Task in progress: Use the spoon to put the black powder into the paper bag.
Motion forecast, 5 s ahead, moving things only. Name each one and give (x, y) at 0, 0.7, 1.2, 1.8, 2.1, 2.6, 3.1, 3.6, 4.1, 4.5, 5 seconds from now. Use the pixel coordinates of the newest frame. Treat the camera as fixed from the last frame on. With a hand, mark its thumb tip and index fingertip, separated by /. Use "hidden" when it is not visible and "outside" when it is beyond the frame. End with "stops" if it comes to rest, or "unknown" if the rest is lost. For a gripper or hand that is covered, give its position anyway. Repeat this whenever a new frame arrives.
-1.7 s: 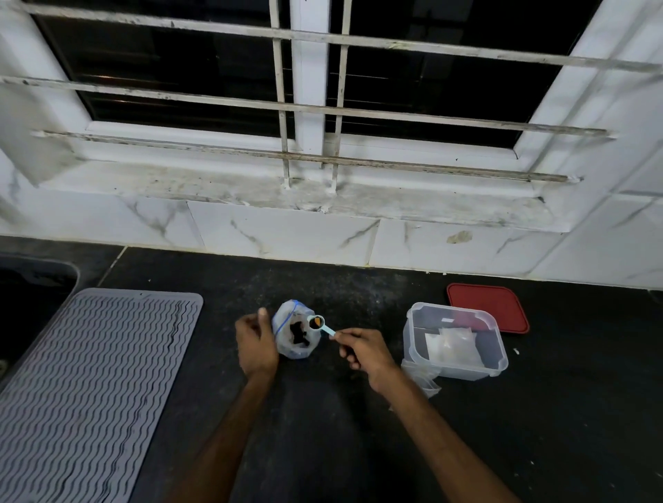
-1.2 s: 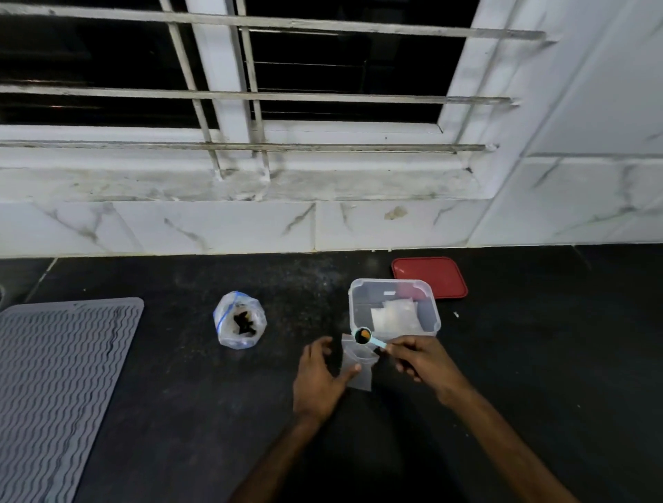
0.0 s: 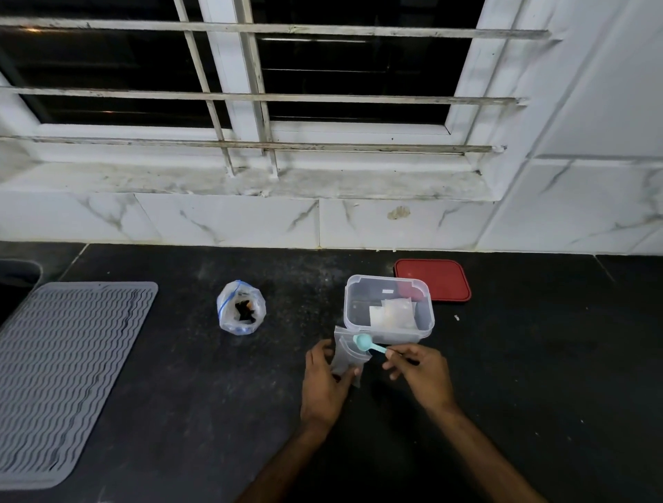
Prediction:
light blue measuring spoon: (372, 345) (257, 301) (251, 297) (251, 300) (250, 304) (251, 305) (247, 305) (245, 306) (247, 302) (248, 301) (320, 306)
left hand: (358, 370)/(336, 344) (245, 322)/(212, 336) (236, 306)/(222, 305) (233, 308)/(235, 301) (236, 296)/(234, 299) (231, 299)/(237, 306) (234, 302)/(235, 307) (240, 296)/(234, 302) (232, 292)/(234, 301) (227, 287)/(226, 297) (302, 325)/(289, 309)
right hand: (390, 355)/(387, 354) (268, 306)/(265, 309) (255, 298)/(259, 301) (264, 305)/(257, 309) (260, 307)/(253, 315) (261, 309)/(254, 314) (252, 308)/(246, 317) (250, 308)/(243, 314) (257, 307)/(250, 310) (258, 307)/(253, 311) (332, 316)/(327, 319)

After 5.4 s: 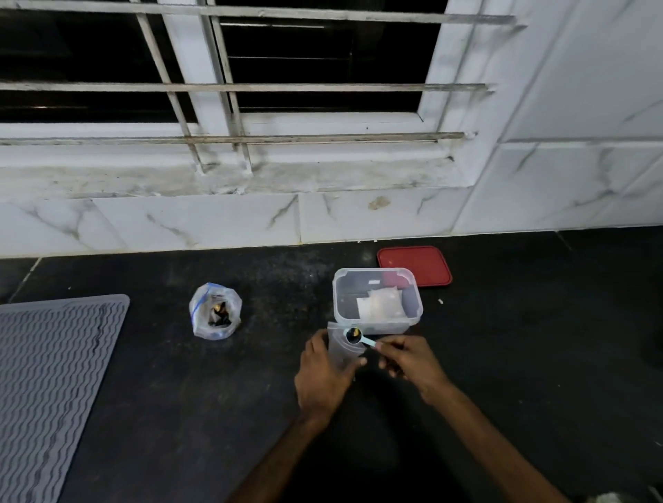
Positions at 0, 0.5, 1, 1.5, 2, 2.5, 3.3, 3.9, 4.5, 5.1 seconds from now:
light blue measuring spoon: (363, 339) (358, 349) (367, 337) (343, 317) (226, 298) (226, 301) (230, 308) (232, 310) (231, 305) (231, 314)
left hand: (364, 357)/(328, 332) (362, 349)/(329, 336) (358, 355)/(325, 340) (290, 332)/(270, 326) (208, 304)/(179, 301) (205, 315)/(193, 306) (225, 314)/(208, 300) (223, 307)/(211, 306) (214, 298)/(212, 311) (212, 306)/(209, 310)
right hand: (377, 347)/(373, 351) (380, 356)/(366, 352) (383, 342)/(379, 338) (361, 329)/(357, 319) (236, 298)/(233, 293) (233, 303)/(233, 302) (239, 310)/(233, 315) (240, 311)/(235, 315) (243, 304)/(237, 308) (240, 315)/(240, 323)

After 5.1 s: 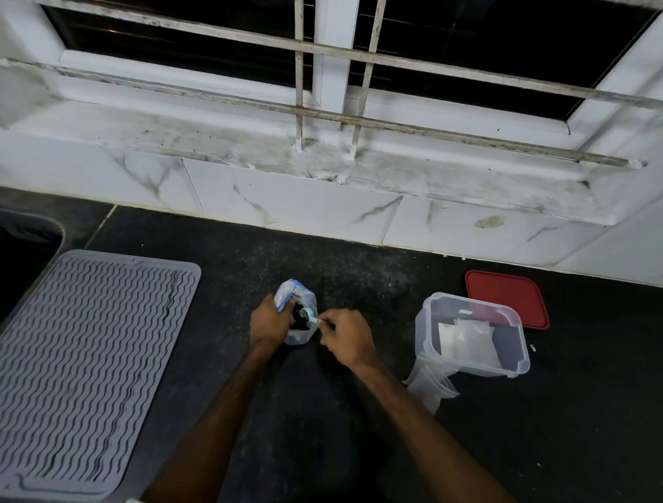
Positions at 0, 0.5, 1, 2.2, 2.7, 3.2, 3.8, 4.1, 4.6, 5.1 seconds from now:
light blue measuring spoon: (311, 317) (311, 322) (313, 317) (463, 387) (456, 403) (458, 401) (480, 398) (485, 402) (500, 409) (500, 409)
small translucent pouch: (430, 385) (430, 385) (430, 385) (436, 394) (433, 394) (438, 402) (442, 403) (443, 404) (436, 403) (441, 391)
left hand: (288, 301)/(282, 303) (290, 303)/(287, 309) (290, 296)/(280, 301) (453, 404)/(421, 375) (446, 416)/(419, 384) (451, 423)/(419, 369) (442, 396)/(428, 388) (449, 400)/(425, 377) (440, 402)/(428, 387) (427, 388)/(430, 386)
right hand: (321, 321)/(319, 329) (322, 326)/(313, 331) (328, 323)/(321, 324) (484, 398)/(477, 400) (477, 409)/(463, 402) (477, 413)/(469, 398) (503, 411)/(498, 405) (504, 410)/(502, 404) (452, 406)/(452, 400) (454, 400)/(453, 388)

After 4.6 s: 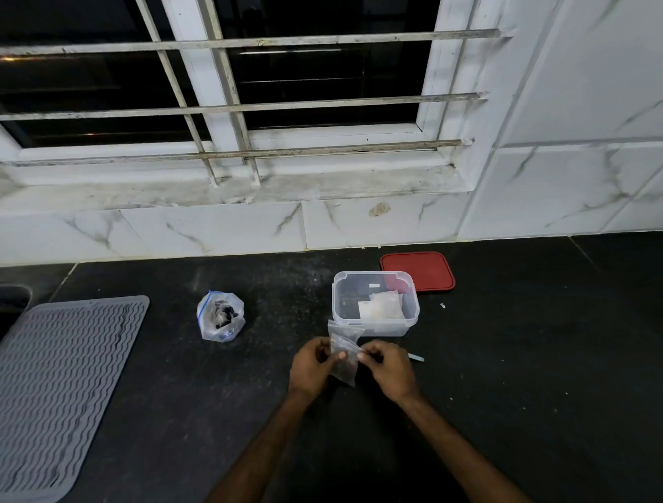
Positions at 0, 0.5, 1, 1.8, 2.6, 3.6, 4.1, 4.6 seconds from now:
small translucent pouch: (345, 358) (339, 344) (335, 349) (332, 335) (342, 341) (330, 354) stops
small translucent pouch: hidden hidden hidden hidden (383, 300) (373, 299) (315, 292) (266, 301)
left hand: (345, 355)/(337, 347) (327, 343)/(327, 339) (329, 337)/(332, 336) (327, 323)/(329, 323) (331, 328)/(330, 327) (306, 317)/(307, 308) (311, 293)/(312, 296) (254, 299)/(260, 305)
right hand: (358, 358)/(358, 353) (353, 349)/(351, 340) (337, 339)/(339, 339) (329, 323)/(332, 321) (352, 330)/(356, 329) (381, 293)/(388, 277) (325, 293)/(325, 277) (290, 311)/(285, 310)

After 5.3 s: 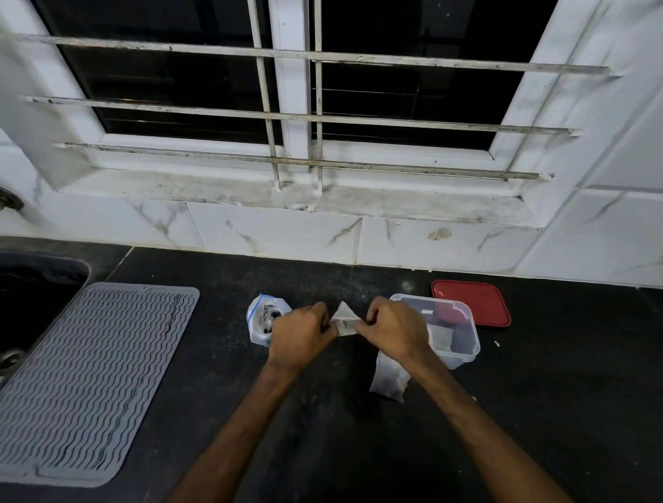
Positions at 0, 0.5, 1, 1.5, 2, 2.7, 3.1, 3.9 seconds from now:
light blue measuring spoon: hidden hidden hidden hidden hidden hidden (459, 388) (410, 339)
small translucent pouch: (345, 320) (336, 337) (352, 333) (346, 349) (357, 378) (394, 391) (391, 393) (385, 393)
left hand: (335, 318)/(322, 321) (333, 322)/(318, 337) (349, 324)/(339, 342) (346, 319)/(337, 329) (356, 353)/(344, 375) (397, 374)/(387, 403) (400, 403)/(388, 419) (267, 315)/(239, 322)
right hand: (355, 318)/(370, 318) (348, 356)/(331, 338) (351, 369)/(344, 346) (348, 365)/(348, 345) (368, 374)/(361, 370) (414, 377)/(401, 364) (448, 384)/(448, 376) (410, 344)/(406, 363)

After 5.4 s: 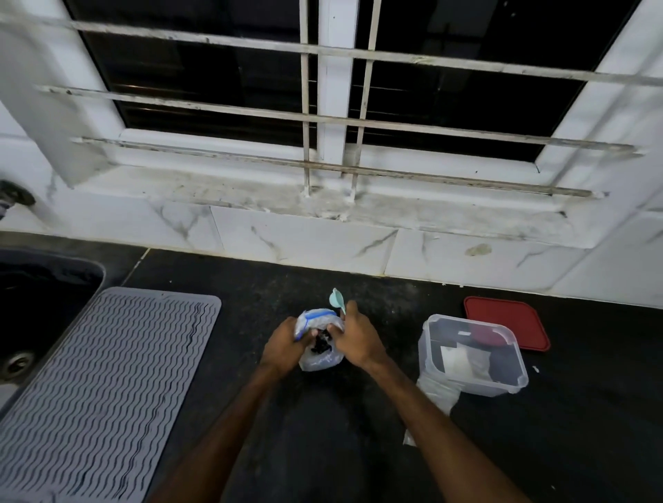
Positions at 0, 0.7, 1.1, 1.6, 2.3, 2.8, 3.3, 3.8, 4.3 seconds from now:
light blue measuring spoon: (340, 304) (351, 300) (349, 296) (362, 297) (324, 358) stops
blue-striped zip bag of black powder: (319, 339) (323, 336) (323, 332) (322, 344) (309, 356) stops
left hand: (314, 331)/(310, 325) (329, 340)/(324, 319) (316, 321)/(313, 307) (320, 331)/(319, 329) (299, 356)/(300, 350) (318, 363)/(301, 347) (312, 354)/(304, 342) (314, 352)/(310, 344) (314, 343)/(314, 341)
right hand: (330, 325)/(342, 314) (322, 336)/(343, 316) (334, 326)/(346, 312) (347, 305)/(362, 313) (328, 362)/(335, 367) (327, 355)/(334, 366) (328, 354)/(331, 363) (328, 356)/(333, 372) (332, 358)/(330, 372)

